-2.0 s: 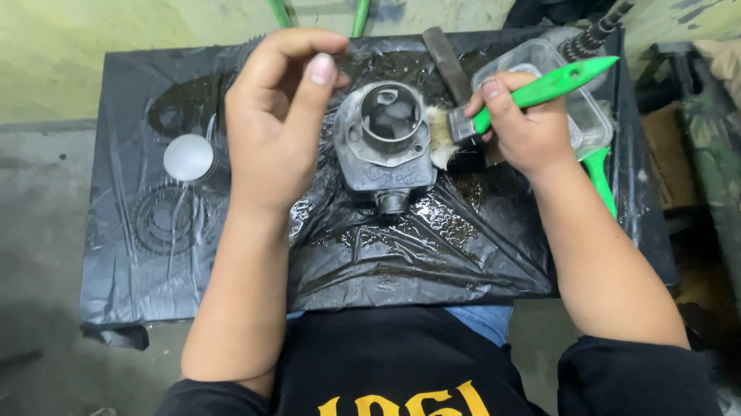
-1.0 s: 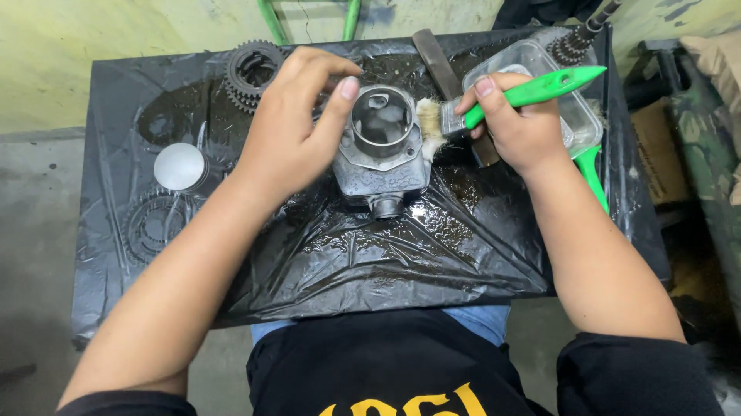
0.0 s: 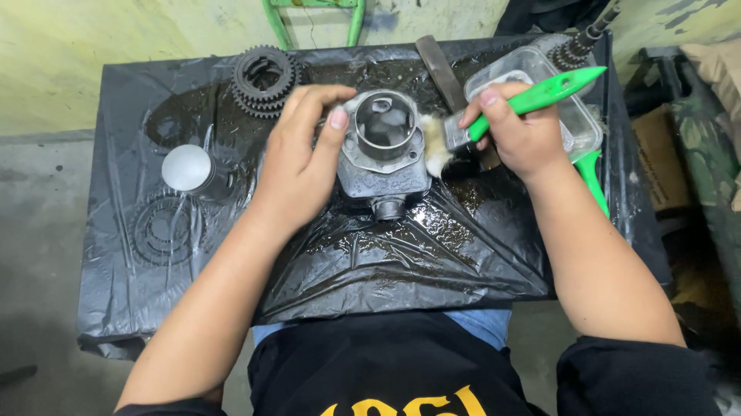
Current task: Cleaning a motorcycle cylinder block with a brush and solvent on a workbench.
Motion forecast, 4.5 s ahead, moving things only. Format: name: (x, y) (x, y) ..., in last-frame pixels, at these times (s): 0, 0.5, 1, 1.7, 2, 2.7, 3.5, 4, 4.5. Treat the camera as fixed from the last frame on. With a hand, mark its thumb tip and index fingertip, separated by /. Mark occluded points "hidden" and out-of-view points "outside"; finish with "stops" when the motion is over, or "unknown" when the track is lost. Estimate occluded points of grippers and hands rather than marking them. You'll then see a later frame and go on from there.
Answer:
left hand: (336, 107)/(353, 89) (335, 144)/(338, 111) (382, 155)/(363, 89) (376, 170)/(355, 102) (371, 168)/(347, 103) (411, 181)/(383, 117) (425, 177)/(401, 112) (406, 147)/(383, 72) (378, 141)/(364, 84)

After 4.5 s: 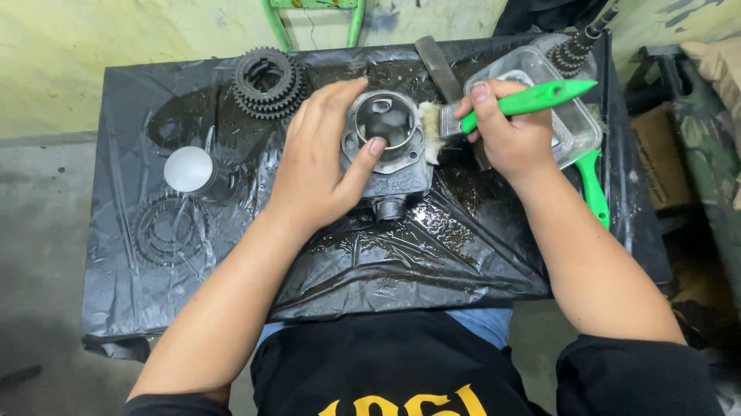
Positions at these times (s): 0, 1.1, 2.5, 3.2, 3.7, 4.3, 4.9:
green-handled paintbrush with pale bristles: (506, 105) (504, 113) (509, 111) (507, 122) (508, 124) (509, 126) (511, 114)
left hand: (377, 142)/(363, 86) (375, 163)/(369, 112) (351, 159)/(372, 147) (339, 133)/(351, 115) (357, 141)/(361, 105) (365, 148)/(369, 111) (366, 151)/(369, 120)
right hand: (476, 86)/(458, 114) (478, 96)/(456, 129) (478, 96)/(462, 129) (476, 100)/(459, 133) (476, 99)/(457, 137) (481, 110)/(455, 139) (492, 95)/(460, 127)

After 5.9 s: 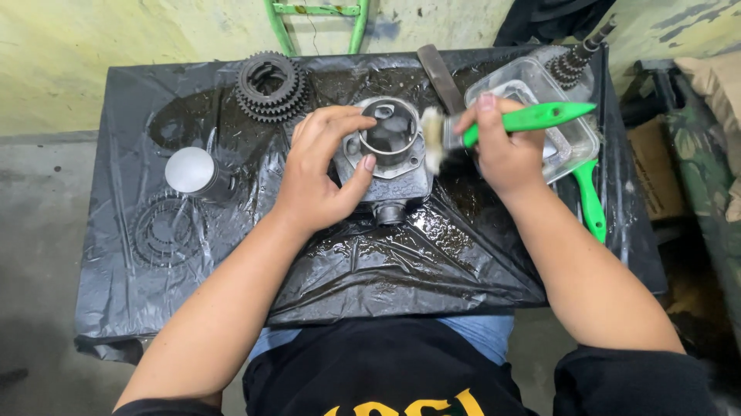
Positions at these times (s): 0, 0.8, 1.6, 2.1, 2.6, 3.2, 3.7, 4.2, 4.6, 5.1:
right hand: (486, 93)/(457, 127) (472, 112)/(459, 162) (473, 103)/(455, 122) (511, 92)/(469, 138) (491, 93)/(461, 138) (494, 83)/(467, 124) (492, 90)/(467, 138) (499, 80)/(472, 121) (499, 79)/(465, 119) (494, 87)/(465, 121)

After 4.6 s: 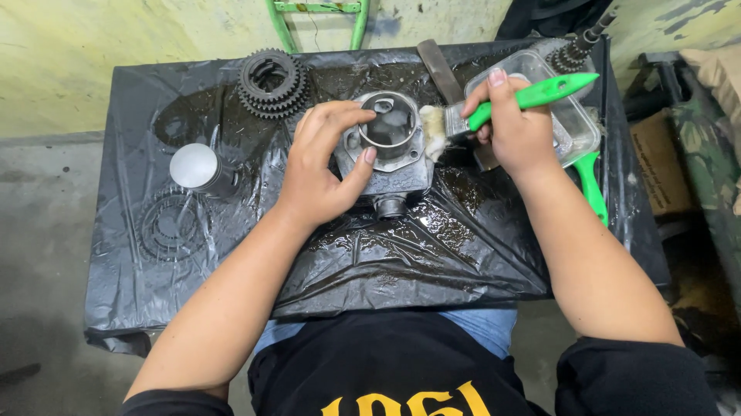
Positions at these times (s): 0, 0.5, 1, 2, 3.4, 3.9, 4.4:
green-handled paintbrush with pale bristles: (508, 102) (509, 109) (507, 115) (509, 111) (506, 109) (505, 119) (503, 118)
right hand: (498, 70)/(464, 111) (493, 78)/(464, 114) (496, 89)/(465, 135) (481, 96)/(466, 126) (481, 84)/(458, 120) (478, 98)/(463, 138) (474, 102)/(459, 141)

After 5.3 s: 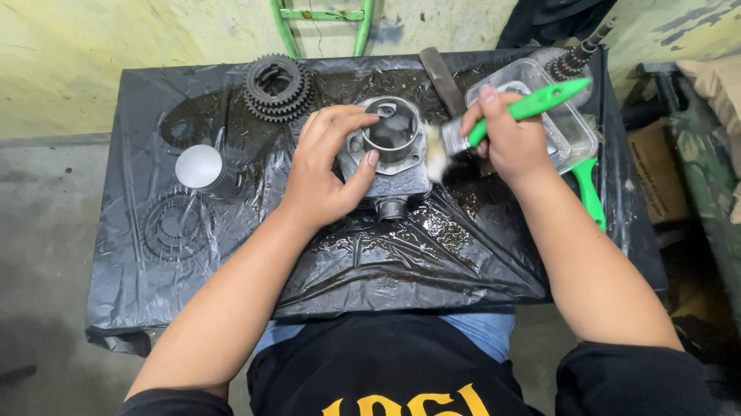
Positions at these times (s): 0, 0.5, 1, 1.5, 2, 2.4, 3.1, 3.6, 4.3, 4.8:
right hand: (487, 89)/(461, 130) (488, 84)/(460, 120) (486, 91)/(462, 130) (480, 88)/(458, 119) (485, 92)/(466, 134) (475, 109)/(465, 148) (489, 88)/(461, 129) (485, 93)/(460, 131) (484, 88)/(463, 127) (485, 82)/(462, 115)

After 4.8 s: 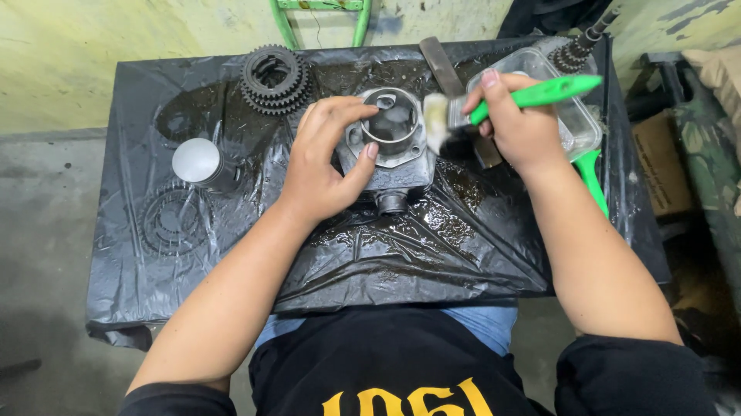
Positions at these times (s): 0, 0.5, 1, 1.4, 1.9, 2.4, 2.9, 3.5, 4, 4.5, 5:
right hand: (487, 72)/(463, 106) (485, 79)/(465, 115) (486, 79)/(466, 120) (482, 78)/(462, 112) (484, 78)/(467, 126) (486, 74)/(468, 115) (487, 79)/(470, 121) (488, 75)/(469, 118) (485, 73)/(467, 111) (480, 83)/(467, 130) (485, 79)/(468, 124)

